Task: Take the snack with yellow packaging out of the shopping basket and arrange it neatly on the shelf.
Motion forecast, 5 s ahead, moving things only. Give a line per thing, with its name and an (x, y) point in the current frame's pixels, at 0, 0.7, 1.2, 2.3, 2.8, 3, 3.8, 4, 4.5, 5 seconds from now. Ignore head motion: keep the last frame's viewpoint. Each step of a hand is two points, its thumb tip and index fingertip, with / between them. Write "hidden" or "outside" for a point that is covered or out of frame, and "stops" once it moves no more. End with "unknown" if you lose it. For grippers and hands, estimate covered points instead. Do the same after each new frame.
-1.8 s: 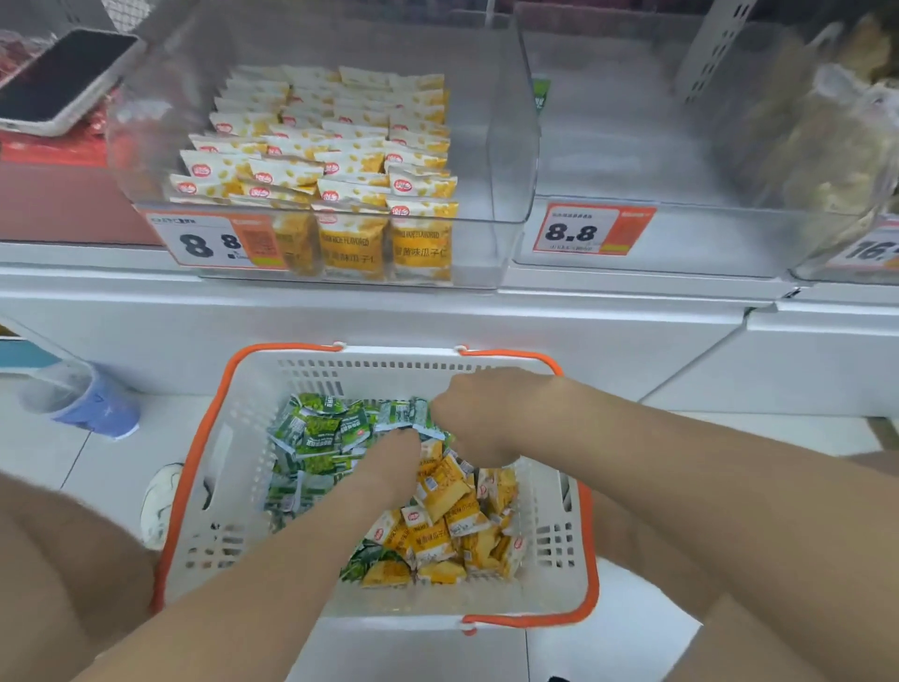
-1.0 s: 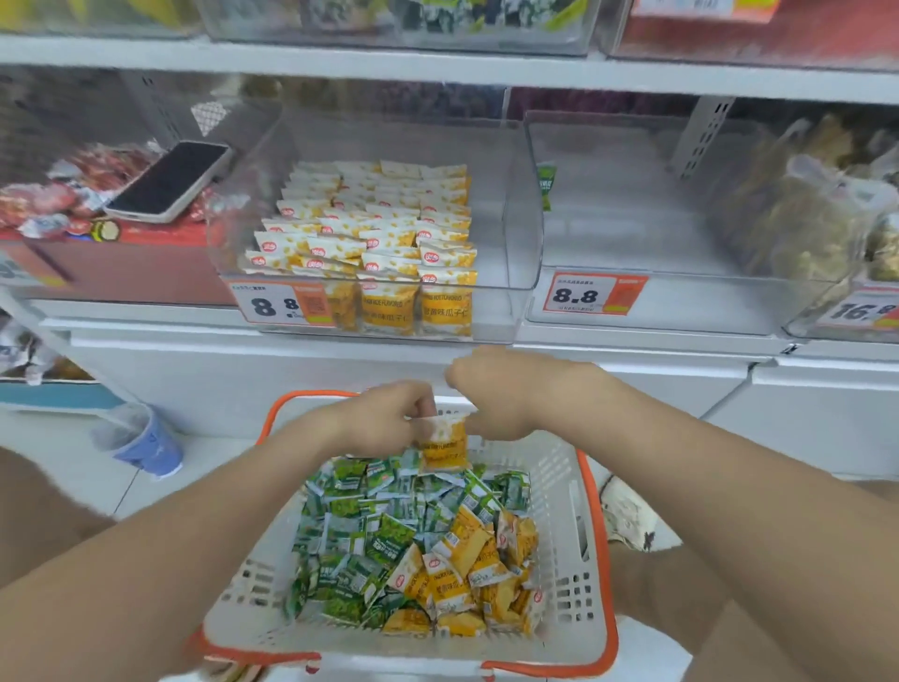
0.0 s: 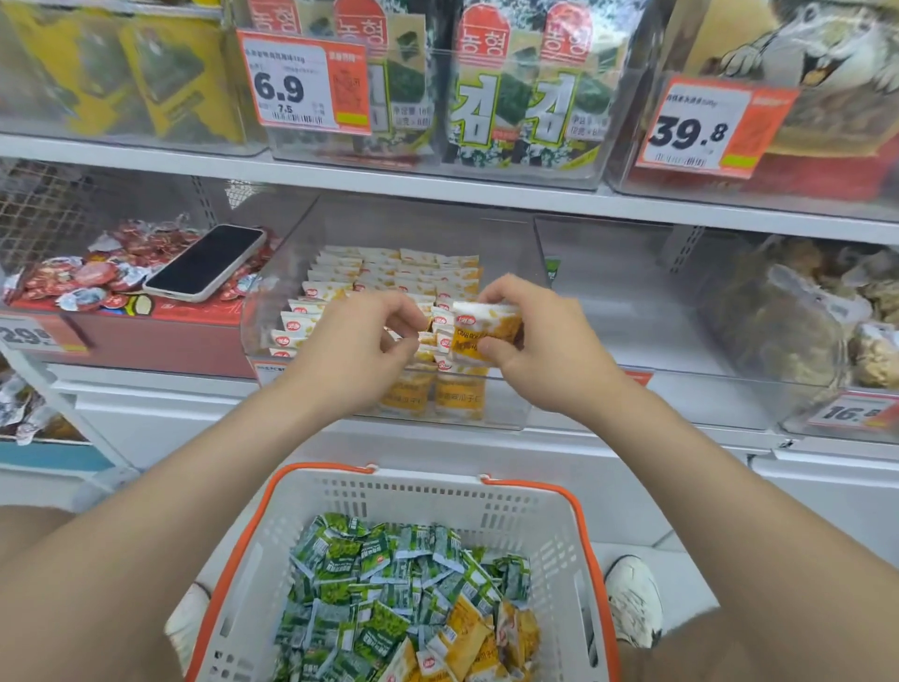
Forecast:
yellow and white snack packet: (483, 332) (460, 374) (451, 384) (450, 392) stops
yellow and white snack packet: hidden hidden hidden hidden hidden hidden (468, 651) (471, 654) (477, 524) (487, 387)
left hand: (410, 337)/(427, 328) (432, 359)/(428, 361) (431, 348)/(420, 337) (422, 404)/(405, 307) (425, 395)/(401, 319) (454, 401)/(421, 395) (456, 669)/(464, 655) (454, 658)/(466, 658) (461, 531)/(483, 510) (484, 427)/(494, 403)
right hand: (482, 341)/(475, 310) (471, 352)/(455, 350) (459, 375)/(472, 352) (424, 317)/(479, 312) (448, 303)/(457, 326) (458, 397)/(478, 409) (515, 592)/(527, 605) (517, 584)/(523, 598) (499, 558)/(489, 493) (497, 419)/(499, 394)

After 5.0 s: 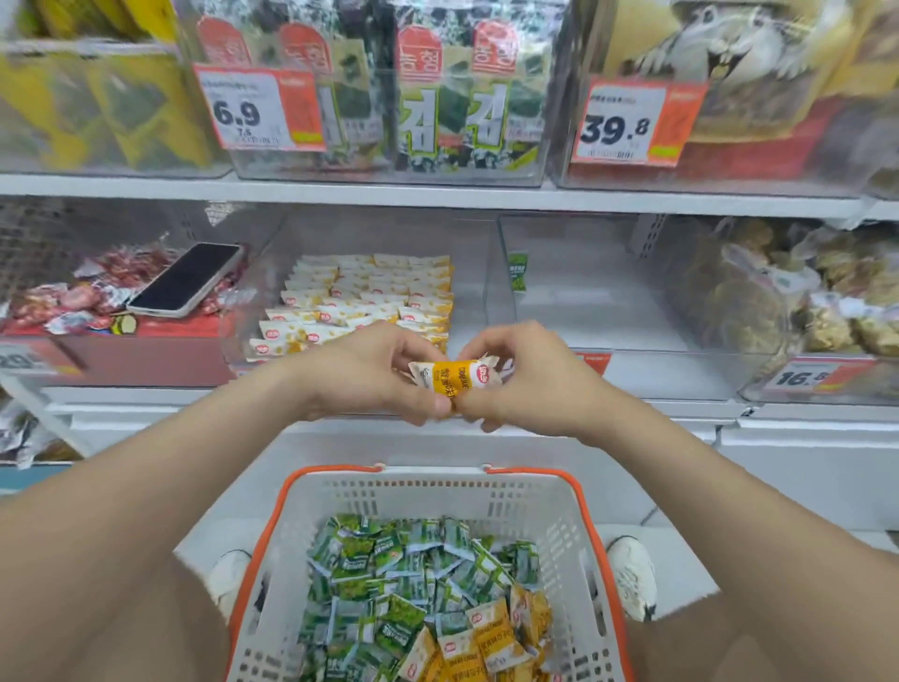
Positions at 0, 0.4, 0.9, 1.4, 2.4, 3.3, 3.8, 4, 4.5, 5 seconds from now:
yellow and white snack packet: (455, 375) (453, 336) (458, 281) (462, 278) (467, 273) stops
yellow and white snack packet: hidden hidden hidden hidden hidden (486, 627) (471, 625) (437, 585) (404, 425) (436, 304)
left hand: (448, 411)/(458, 389) (457, 360)/(453, 346) (425, 341)/(420, 304) (427, 346)/(419, 308) (407, 332)/(379, 300) unknown
right hand: (458, 402)/(459, 379) (460, 331)/(458, 330) (468, 276)/(464, 262) (466, 257)/(455, 247) (416, 292)/(454, 296) unknown

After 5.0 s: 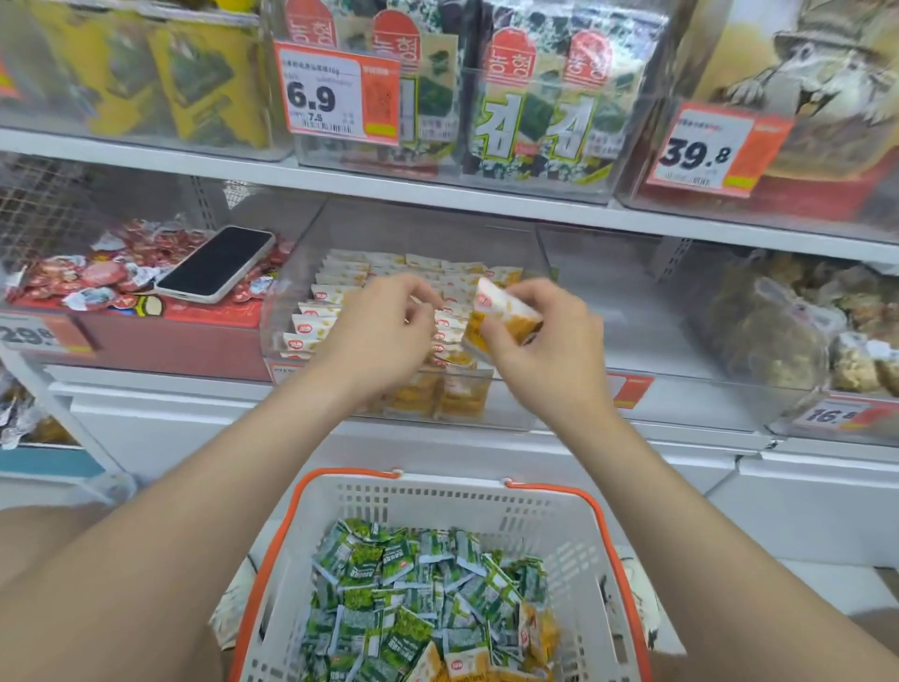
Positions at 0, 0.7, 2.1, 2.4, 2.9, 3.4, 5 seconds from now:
yellow and white snack packet: (500, 316) hidden (501, 292) stops
yellow and white snack packet: (469, 665) (469, 665) (469, 665) outside (429, 554) (448, 404) (486, 303)
left hand: (423, 305)/(441, 310) (444, 350)/(443, 335) (411, 573)/(397, 587) (424, 565)/(410, 576) (398, 476)/(421, 466) (451, 451)/(453, 430) (451, 388)/(439, 355)
right hand: (489, 320)/(497, 303) (510, 280)/(497, 258) (495, 660)/(459, 632) outside/(455, 649) (424, 558)/(425, 535) (445, 410)/(461, 374) (497, 291)/(495, 288)

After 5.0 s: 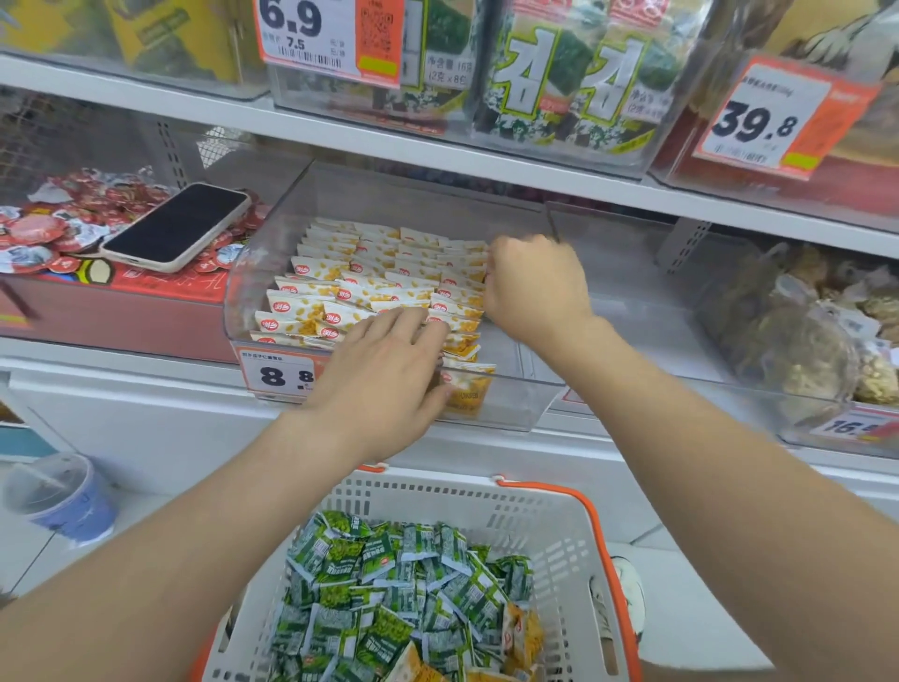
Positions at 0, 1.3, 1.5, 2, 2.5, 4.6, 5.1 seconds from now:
yellow and white snack packet: (489, 288) (508, 288) stops
yellow and white snack packet: hidden outside (441, 651) (472, 441) (466, 331) (537, 326) (537, 326)
yellow and white snack packet: (413, 667) (413, 667) (413, 667) (413, 667) (413, 667) (413, 667) outside
left hand: (449, 384)/(435, 345) (390, 620)/(385, 637) (380, 575)/(405, 572) (480, 417)/(467, 417) (448, 339)/(443, 332) (398, 645)/(399, 647) outside/(416, 659)
right hand: (504, 276)/(501, 271) outside (432, 673)/(431, 625) (446, 439)/(473, 398) (478, 336)/(474, 316) (505, 646)/(512, 657) (500, 625)/(496, 630)

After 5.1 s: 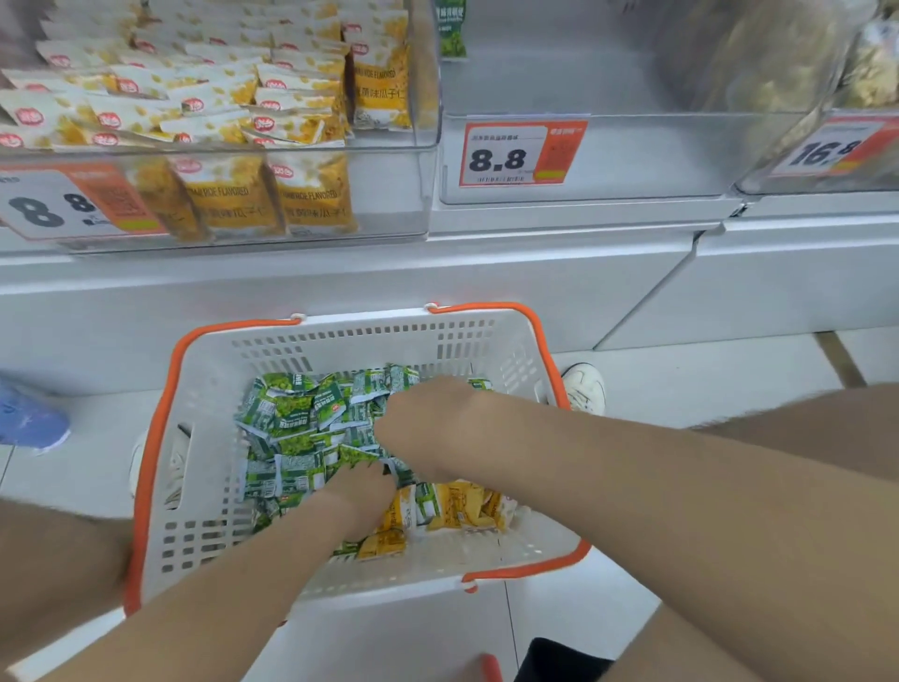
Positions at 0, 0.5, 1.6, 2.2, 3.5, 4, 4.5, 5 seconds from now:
yellow and white snack packet: (398, 509) (410, 466) (331, 2) (379, 112) (374, 81) stops
yellow and white snack packet: (381, 543) (381, 543) (381, 543) (381, 543) (381, 543) (389, 558) (399, 451) (347, 196)
left hand: (372, 514)/(384, 477) (392, 468)/(401, 449) outside/(257, 7) (265, 93)/(280, 104) (378, 419)/(365, 424) (391, 548)/(398, 559) (401, 446)/(400, 392) (335, 252)/(335, 161)
right hand: (422, 433)/(418, 439) (434, 407)/(422, 412) (328, 46)/outside (370, 54)/(344, 34) (422, 437)/(422, 445) (435, 464)/(427, 474) (432, 387)/(416, 393) (349, 240)/(395, 206)

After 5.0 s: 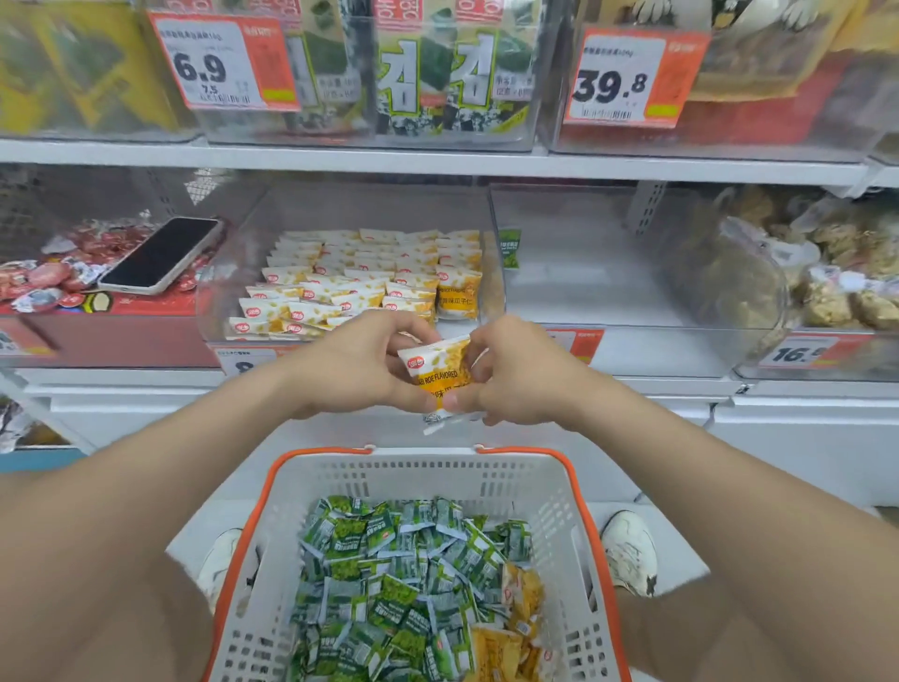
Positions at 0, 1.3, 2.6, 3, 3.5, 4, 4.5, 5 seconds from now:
yellow and white snack packet: (440, 374) (441, 290) (464, 306) (464, 306) (464, 306) hidden hidden hidden
yellow and white snack packet: (494, 652) hidden (532, 650) (513, 629) (470, 463) (428, 316) (421, 306) (425, 290)
left hand: (432, 413)/(437, 355) (413, 326)/(390, 328) (484, 664)/(524, 622) (478, 617)/(485, 626) (446, 421)/(455, 439) (414, 295)/(416, 325) (428, 280)/(427, 301) (430, 334)/(416, 312)
right hand: (442, 406)/(471, 384) (457, 270)/(443, 264) (547, 563)/(534, 560) (533, 547)/(529, 549) (487, 520)/(473, 428) (456, 334)/(455, 308) (435, 317)/(456, 319) (448, 294)/(442, 269)

